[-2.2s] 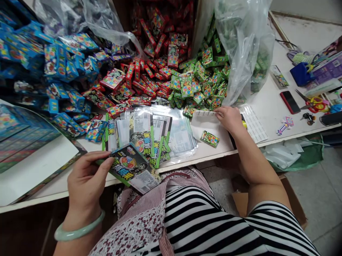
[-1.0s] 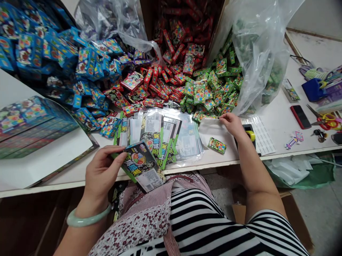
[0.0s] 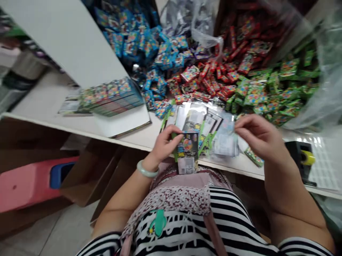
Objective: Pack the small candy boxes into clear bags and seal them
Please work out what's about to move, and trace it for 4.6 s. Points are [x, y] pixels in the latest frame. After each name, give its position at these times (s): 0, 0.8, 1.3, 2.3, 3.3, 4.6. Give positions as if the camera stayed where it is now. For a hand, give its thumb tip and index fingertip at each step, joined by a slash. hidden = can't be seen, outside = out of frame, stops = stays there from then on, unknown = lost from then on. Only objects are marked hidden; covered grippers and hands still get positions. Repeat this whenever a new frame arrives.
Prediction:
black and green printed candy pack: [188, 151] [184, 152] [186, 150] [110, 92] [107, 92] [107, 92]
black and green printed candy pack: hidden hidden hidden hidden [187, 131] [178, 126]
white sticker backing strip: [260, 128] [262, 135] stops
left hand: [181, 136]/[180, 135] [179, 136]/[175, 134] [183, 134]/[177, 132] [113, 102]/[110, 85] [191, 144]/[183, 120] [172, 119]/[172, 111]
right hand: [235, 128]/[235, 128] [174, 132]/[181, 131] [177, 130]/[182, 126] [198, 123]/[199, 122] [192, 122]/[195, 108] [191, 110]/[187, 104]

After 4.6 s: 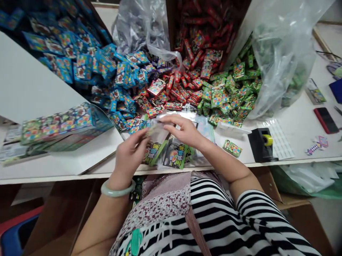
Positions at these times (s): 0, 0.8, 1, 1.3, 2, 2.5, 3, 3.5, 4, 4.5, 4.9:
black and green printed candy pack: [154, 144] [166, 152] [165, 148] [169, 154] [163, 164] [159, 169] [162, 166] [171, 159] [171, 159] [170, 162] [164, 164]
left hand: [147, 139]/[146, 130] [155, 140]/[146, 129] [154, 143]/[144, 128] [161, 150]/[149, 130] [152, 144]/[151, 141] [149, 144]/[150, 147] [156, 147]/[157, 144] [159, 141]/[156, 139] [157, 143]/[155, 141] [164, 141]/[163, 142] [156, 140]/[158, 143]
right hand: [163, 127]/[159, 122] [173, 159]/[175, 150] [177, 162]/[177, 153] [178, 143]/[179, 125] [168, 142]/[172, 137] [159, 141]/[167, 142] [168, 144]/[169, 144] [234, 128]/[234, 125] [242, 119]/[240, 120] [172, 139]/[177, 140] [153, 142]/[163, 138]

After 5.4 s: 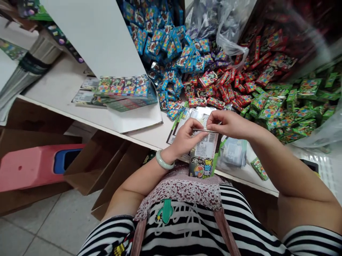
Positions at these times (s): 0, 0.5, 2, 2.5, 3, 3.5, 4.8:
black and green printed candy pack: [205, 154] [198, 150] [192, 124] [194, 129] [197, 135] [196, 129] [193, 129]
left hand: [208, 133]/[203, 128] [193, 128]/[191, 125] [187, 136]/[188, 111] [188, 144]/[190, 116] [190, 148]/[195, 122] [191, 144]/[192, 118] [190, 143]/[188, 117]
right hand: [207, 129]/[210, 127] [245, 116]/[244, 114] [224, 124]/[221, 114] [223, 143]/[221, 122] [220, 144]/[211, 129] [212, 138]/[211, 122] [222, 112]/[222, 104]

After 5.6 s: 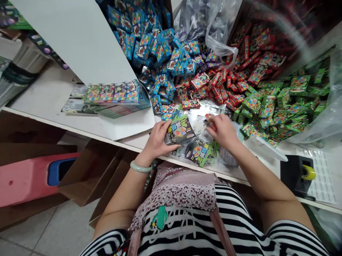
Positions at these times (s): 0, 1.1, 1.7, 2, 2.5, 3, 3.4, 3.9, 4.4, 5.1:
black and green printed candy pack: [179, 131] [187, 136] [189, 137] [186, 134] [174, 130] [170, 126] [173, 129] [179, 130] [184, 135] [183, 135]
small red candy box: [210, 126] [206, 133] [203, 135] hidden hidden hidden hidden hidden hidden hidden
small purple candy box: hidden hidden hidden hidden [207, 67] [204, 81] [214, 108] [209, 124] [203, 132] hidden
left hand: [180, 146]/[172, 120] [183, 152]/[182, 125] [185, 152]/[184, 125] [186, 148]/[181, 122] [176, 145]/[166, 118] [173, 140]/[162, 115] [175, 144]/[166, 119] [180, 146]/[172, 120] [181, 150]/[178, 123] [184, 150]/[177, 122]
right hand: [207, 127]/[207, 120] [210, 142]/[197, 126] [202, 147]/[195, 122] [198, 137]/[195, 125] [208, 68]/[205, 63] [206, 71]/[211, 79] [211, 114]/[213, 110] [206, 132]/[210, 115] [208, 142]/[200, 126] [196, 144]/[195, 124]

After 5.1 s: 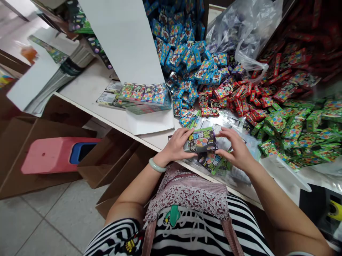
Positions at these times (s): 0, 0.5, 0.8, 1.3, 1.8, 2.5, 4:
black and green printed candy pack: [201, 141] [183, 141] [177, 139] [193, 136] [198, 141] [212, 154] [218, 168]
small blue candy box: [188, 119] [186, 118] [188, 114] [220, 121] [217, 139] hidden hidden
left hand: [198, 156]/[197, 128] [180, 158]/[175, 129] [176, 155]/[170, 127] [192, 151]/[186, 124] [195, 154]/[192, 129] [206, 146]/[203, 129] [221, 149]/[216, 150]
right hand: [213, 153]/[215, 132] [188, 118]/[193, 110] [192, 112]/[195, 108] [221, 131]/[229, 127] [220, 144]/[218, 127] [227, 142]/[234, 128] [228, 150]/[231, 153]

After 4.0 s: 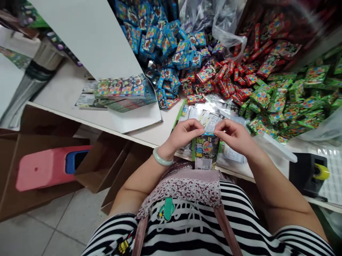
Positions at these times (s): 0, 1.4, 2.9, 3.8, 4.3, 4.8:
black and green printed candy pack: [205, 151] [205, 150] [208, 149] [206, 150] [205, 149] [107, 77]
white sticker backing strip: [279, 148] [279, 148] [284, 136] hidden hidden hidden
left hand: [205, 132]/[201, 134] [202, 138]/[203, 126] [203, 131]/[199, 127] [212, 134]/[206, 131] [207, 142]/[204, 132] [107, 89]/[111, 76]
right hand: [213, 132]/[217, 135] [216, 137]/[216, 136] [301, 130]/[299, 134] [208, 129]/[214, 129] [206, 132]/[207, 131] [206, 127]/[207, 126]

